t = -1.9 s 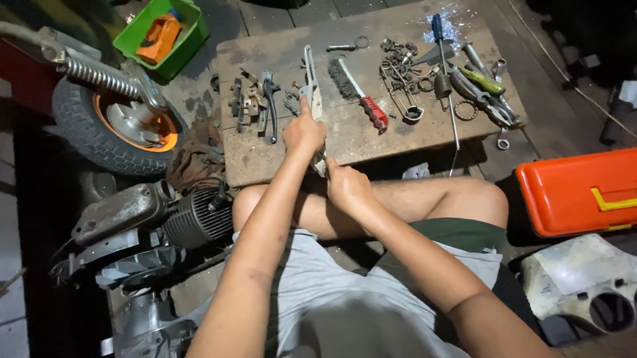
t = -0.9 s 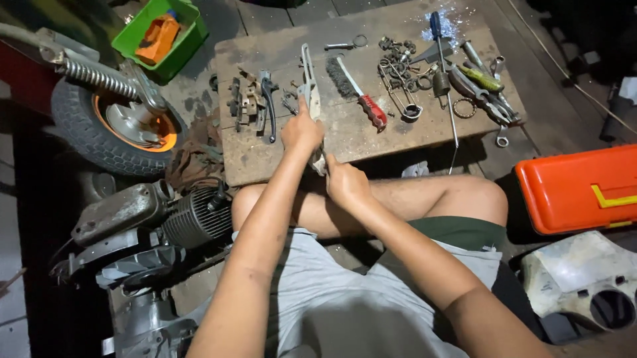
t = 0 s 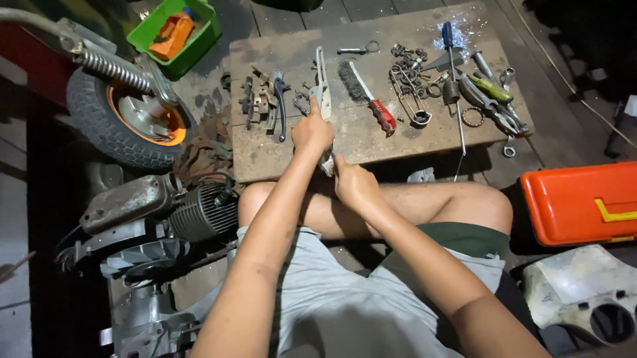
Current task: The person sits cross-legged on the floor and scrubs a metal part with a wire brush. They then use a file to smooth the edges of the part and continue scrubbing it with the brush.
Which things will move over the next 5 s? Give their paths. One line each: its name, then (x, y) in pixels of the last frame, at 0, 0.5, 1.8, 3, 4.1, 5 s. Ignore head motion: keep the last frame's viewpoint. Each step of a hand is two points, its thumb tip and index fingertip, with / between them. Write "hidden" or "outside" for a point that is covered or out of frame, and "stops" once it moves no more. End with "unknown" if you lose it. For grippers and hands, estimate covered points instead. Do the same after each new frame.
right hand: (341, 174)/(341, 161) (340, 181)/(339, 165) (336, 187)/(340, 167) (333, 188)/(335, 174) (339, 178)/(342, 166) (335, 187)/(339, 174)

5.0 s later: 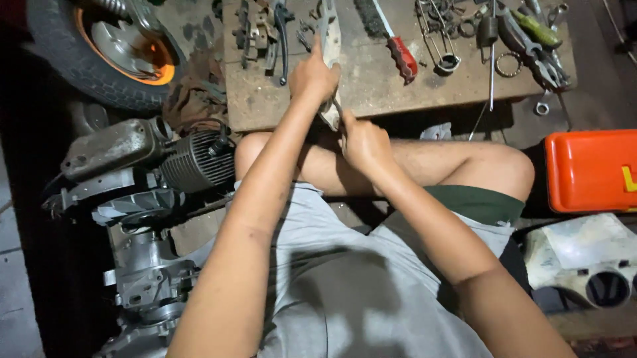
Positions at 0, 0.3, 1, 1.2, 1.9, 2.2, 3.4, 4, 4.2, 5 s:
metal file with dark handle: (339, 110) (340, 110) (339, 112) (340, 111) outside (490, 18) (380, 95) (358, 99) (355, 95) (355, 94)
left hand: (332, 66)/(315, 33) (334, 67)/(313, 33) (331, 69)/(313, 34) (327, 69)/(313, 34) (332, 61)/(314, 32) (334, 59)/(316, 29) (338, 59)/(321, 48) (342, 57)/(320, 50) (336, 62)/(315, 53) (324, 64)/(315, 65)
right hand: (344, 136)/(350, 121) (345, 135)/(351, 119) (347, 133)/(346, 113) (348, 132)/(347, 116) (431, 51)/(437, 25) (477, 65)/(504, 22) (392, 106)/(392, 90) (371, 109)/(363, 93) (374, 108)/(363, 96) (366, 108)/(364, 96)

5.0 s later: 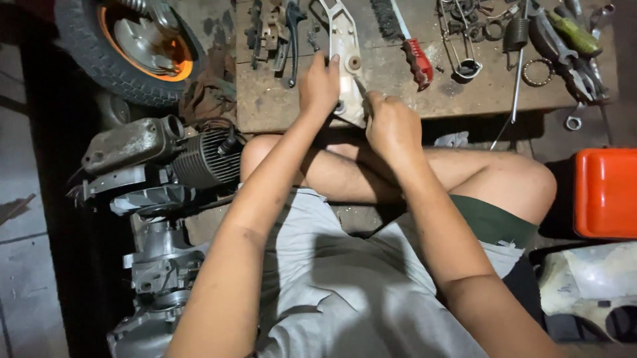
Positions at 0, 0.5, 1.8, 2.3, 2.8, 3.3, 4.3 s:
slotted silver metal bracket: (344, 55) (359, 50) (357, 50) (357, 45) stops
left hand: (335, 61)/(327, 61) (369, 49)/(372, 20) (365, 48)/(369, 20) (366, 49)/(369, 21) (368, 48)/(370, 19) (370, 48)/(374, 24) (375, 56)/(379, 33)
right hand: (375, 111)/(374, 98) (378, 106)/(377, 89) (364, 105)/(369, 91) (369, 120)/(372, 111) (372, 117)/(375, 93) (376, 117)/(376, 97) (377, 115)/(380, 99)

